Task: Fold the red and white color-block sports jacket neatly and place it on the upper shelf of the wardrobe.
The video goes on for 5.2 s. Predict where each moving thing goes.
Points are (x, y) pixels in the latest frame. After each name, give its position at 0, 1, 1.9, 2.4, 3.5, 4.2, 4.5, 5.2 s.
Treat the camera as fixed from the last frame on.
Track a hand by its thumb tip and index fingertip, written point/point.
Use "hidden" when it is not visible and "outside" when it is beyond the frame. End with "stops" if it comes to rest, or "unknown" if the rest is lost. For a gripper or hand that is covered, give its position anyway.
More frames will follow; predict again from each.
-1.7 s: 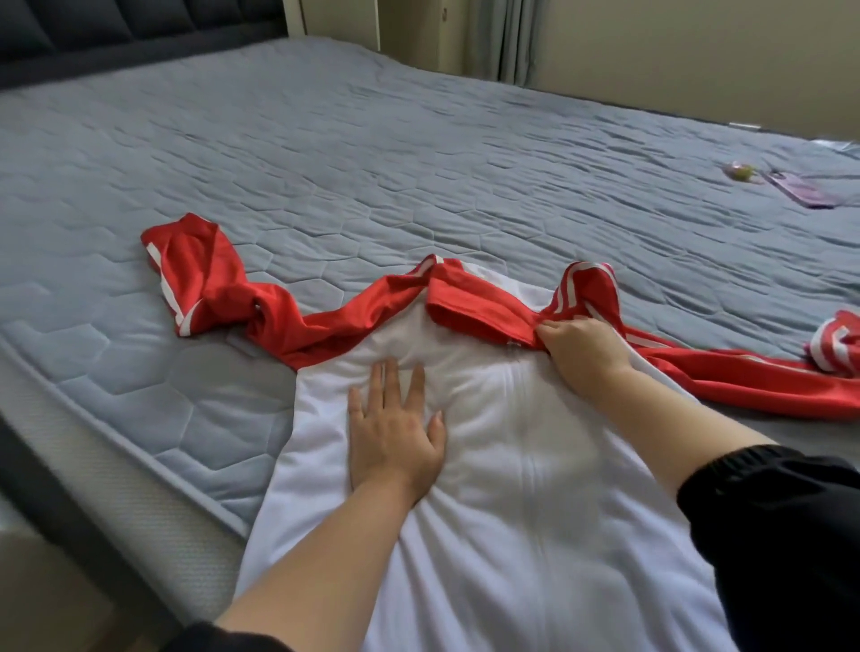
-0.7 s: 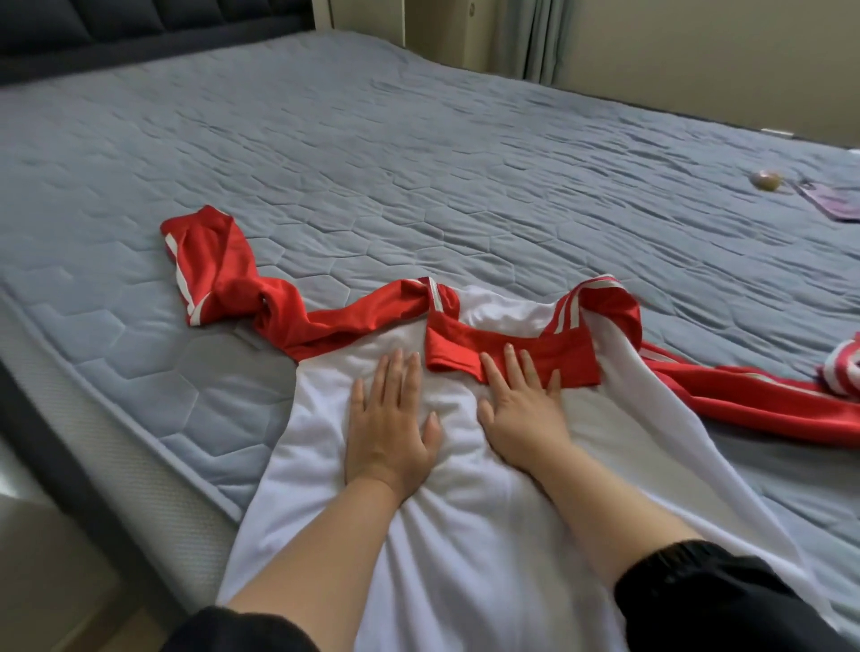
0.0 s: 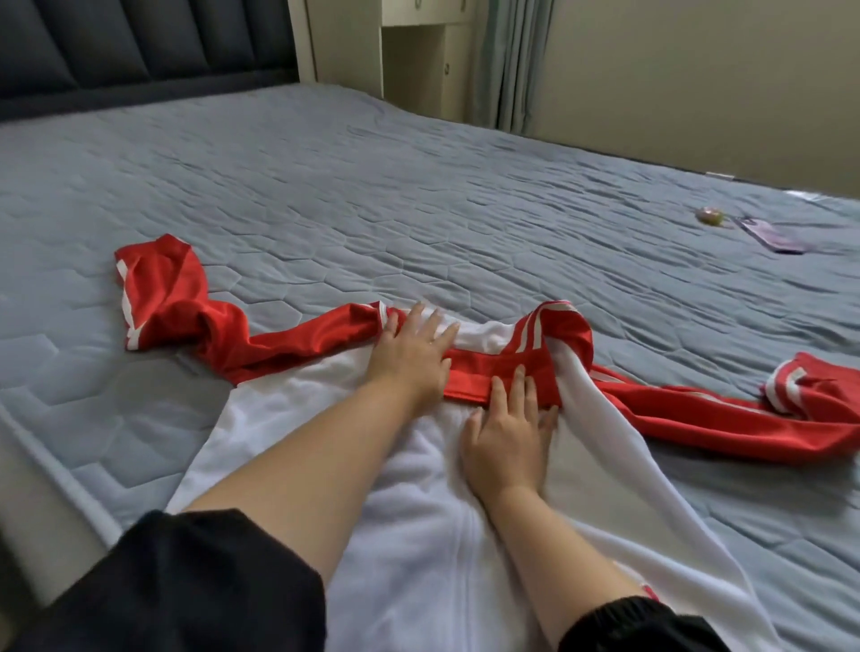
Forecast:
red and white sports jacket: (450, 504) (464, 514) (467, 524) (459, 526) (479, 586) (471, 619) (469, 586) (468, 563)
left hand: (443, 357)/(448, 317) (417, 382)/(410, 343) (419, 384)/(412, 344) (588, 481)/(589, 429) (515, 409)/(548, 426) (487, 516)/(514, 566) outside (462, 539)/(457, 492)
right hand: (477, 409)/(501, 371) (726, 354)/(761, 326) (600, 433)/(618, 399) (703, 462)/(716, 459) outside outside outside outside

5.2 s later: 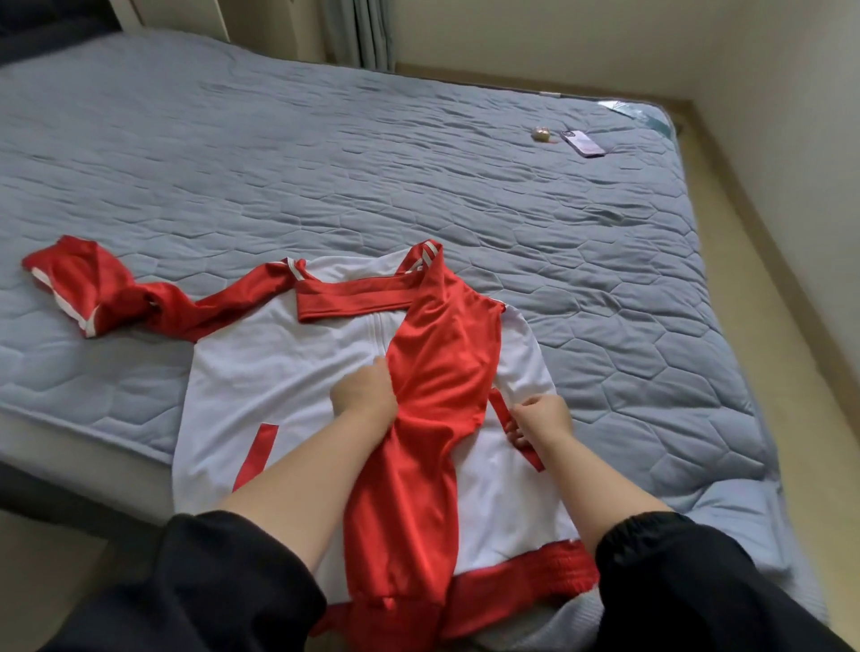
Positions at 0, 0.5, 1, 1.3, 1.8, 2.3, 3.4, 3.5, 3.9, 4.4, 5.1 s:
red and white sports jacket: (390, 403) (390, 415) (383, 410) (383, 417) (384, 413) (384, 416) (384, 437) (383, 437) (372, 446) stops
left hand: (383, 391)/(375, 368) (426, 379)/(421, 341) (427, 377)/(421, 339) (428, 378)/(422, 339) (425, 376)/(421, 338) (407, 391)/(386, 354) (330, 522)/(327, 524) (328, 544)/(323, 537) (344, 488)/(373, 470) (392, 479)/(414, 448) (395, 465)/(382, 486)
right hand: (513, 412)/(510, 419) (493, 309)/(491, 326) (494, 300)/(507, 271) (471, 334)/(480, 307) (466, 386)/(478, 352) (468, 379)/(480, 344) (447, 525)/(415, 471) (445, 525)/(414, 473) (475, 531)/(440, 481) (425, 537)/(451, 549) (518, 466)/(503, 471)

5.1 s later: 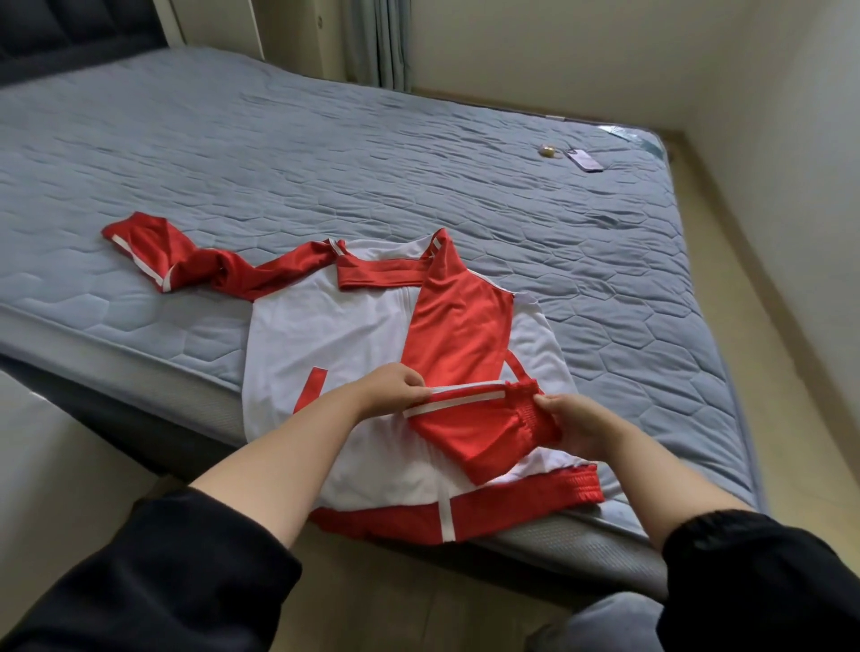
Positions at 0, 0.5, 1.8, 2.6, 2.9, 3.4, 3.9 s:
left hand: (428, 394)/(418, 409) (460, 396)/(474, 388) (351, 402)/(344, 367) (234, 316)/(241, 308) (229, 280)/(234, 278) (212, 282)/(209, 275) (239, 343)/(221, 285)
right hand: (528, 401)/(515, 405) (576, 402)/(571, 426) (401, 392)/(412, 351) (327, 369)/(346, 334) stops

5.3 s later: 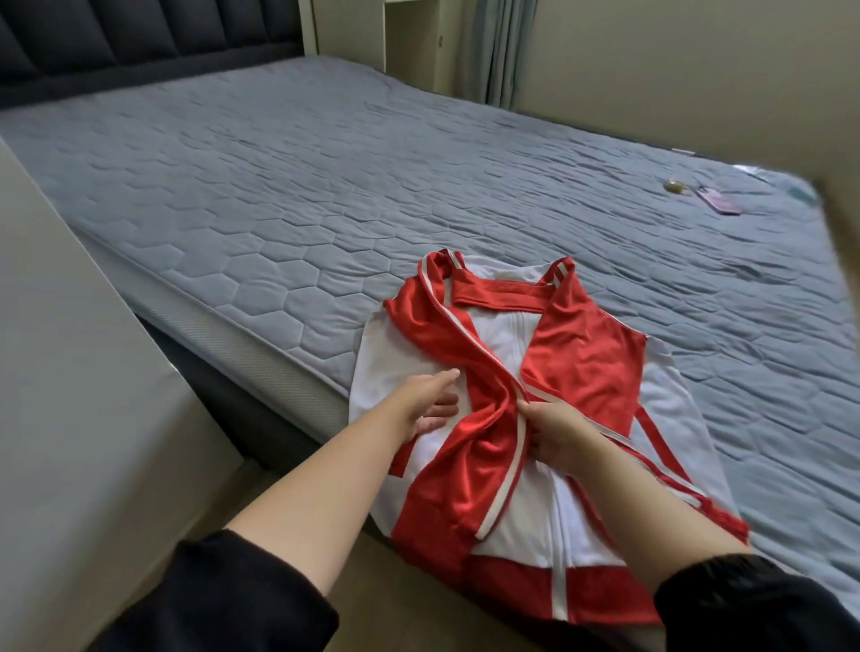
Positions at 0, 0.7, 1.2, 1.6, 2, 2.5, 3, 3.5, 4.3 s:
left hand: (459, 374)/(446, 385) (462, 377)/(473, 381) (466, 445)/(475, 426) (439, 373)/(444, 371) (408, 344)/(408, 345) (382, 325)/(394, 338) (365, 327)/(362, 333) (437, 352)/(428, 314) (436, 351)/(428, 314)
right hand: (509, 406)/(500, 413) (580, 405)/(582, 435) (633, 505)/(671, 508) (558, 387)/(561, 394) (505, 354)/(517, 340) (509, 333)/(506, 347) (500, 347)/(501, 367) (451, 289)/(462, 273) (464, 287)/(454, 273)

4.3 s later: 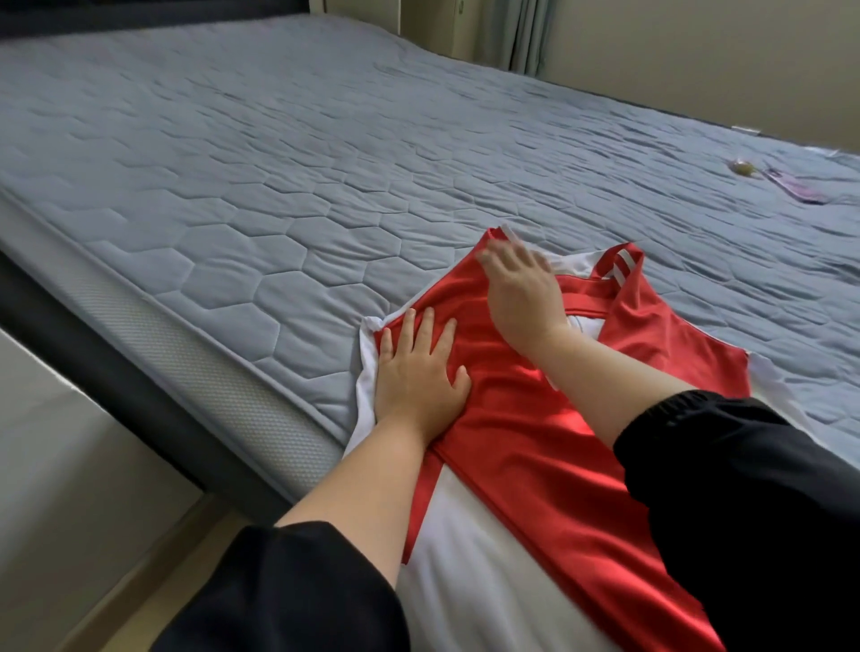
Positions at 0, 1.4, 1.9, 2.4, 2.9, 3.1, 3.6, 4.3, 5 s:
red and white sports jacket: (571, 444) (621, 473) (642, 494) (613, 493) (611, 489) (615, 494) (617, 494) (609, 490) (572, 466)
left hand: (459, 365)/(450, 313) (722, 568)/(677, 483) (555, 444)/(576, 494) (537, 525)/(522, 553) (514, 508)/(513, 440) (511, 535)/(548, 477) (540, 543)/(563, 488) (536, 464)/(523, 421) (518, 414)/(509, 358)
right hand: (502, 279)/(487, 259) outside (698, 505)/(669, 555) (635, 536)/(649, 583) (595, 528)/(612, 462) (599, 552)/(610, 494) outside (644, 527)/(636, 479) (593, 292)/(584, 264)

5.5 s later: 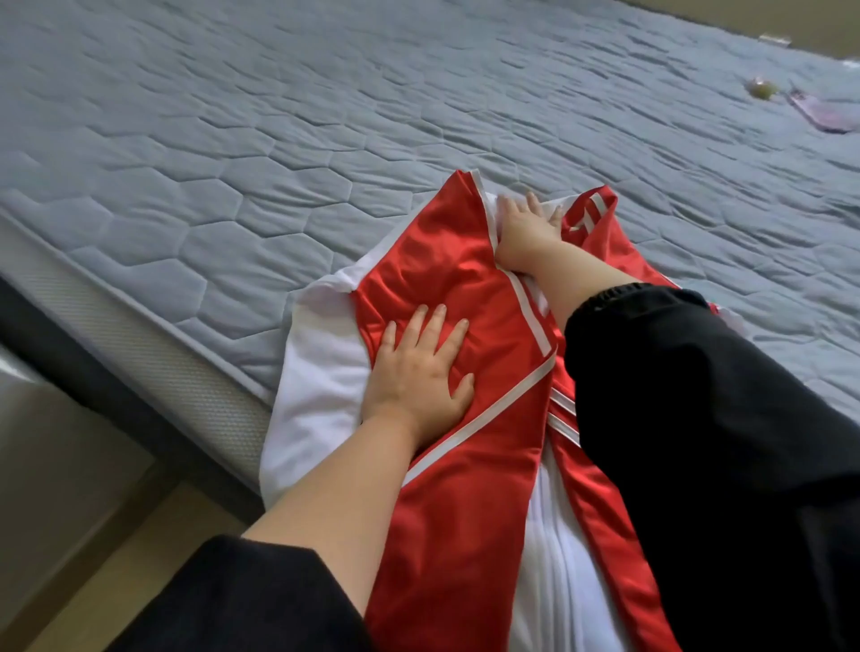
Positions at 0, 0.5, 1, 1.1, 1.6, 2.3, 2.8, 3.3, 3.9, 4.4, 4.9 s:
red and white sports jacket: (517, 423) (513, 419) (533, 436) (542, 464) (543, 483) (531, 471) (523, 469) (521, 459) (570, 343) (551, 394) (544, 386)
left hand: (469, 372)/(464, 312) (467, 371)/(463, 314) (452, 342)/(460, 321) (403, 266)/(450, 280) (458, 363)/(451, 369) (528, 346)/(523, 289) (420, 347)/(389, 296) (412, 343)/(422, 285) (433, 206)/(445, 198) (362, 409)/(370, 403) (445, 413)/(501, 359)
right hand: (506, 246)/(505, 193) (527, 217)/(530, 203) (574, 295)/(579, 280) (573, 369)/(569, 349) (661, 367)/(662, 375) (563, 344)/(576, 297) (629, 361)/(655, 329) (611, 353)/(606, 324) (750, 250)/(740, 237) (709, 479)/(704, 467) (681, 455)/(662, 412)

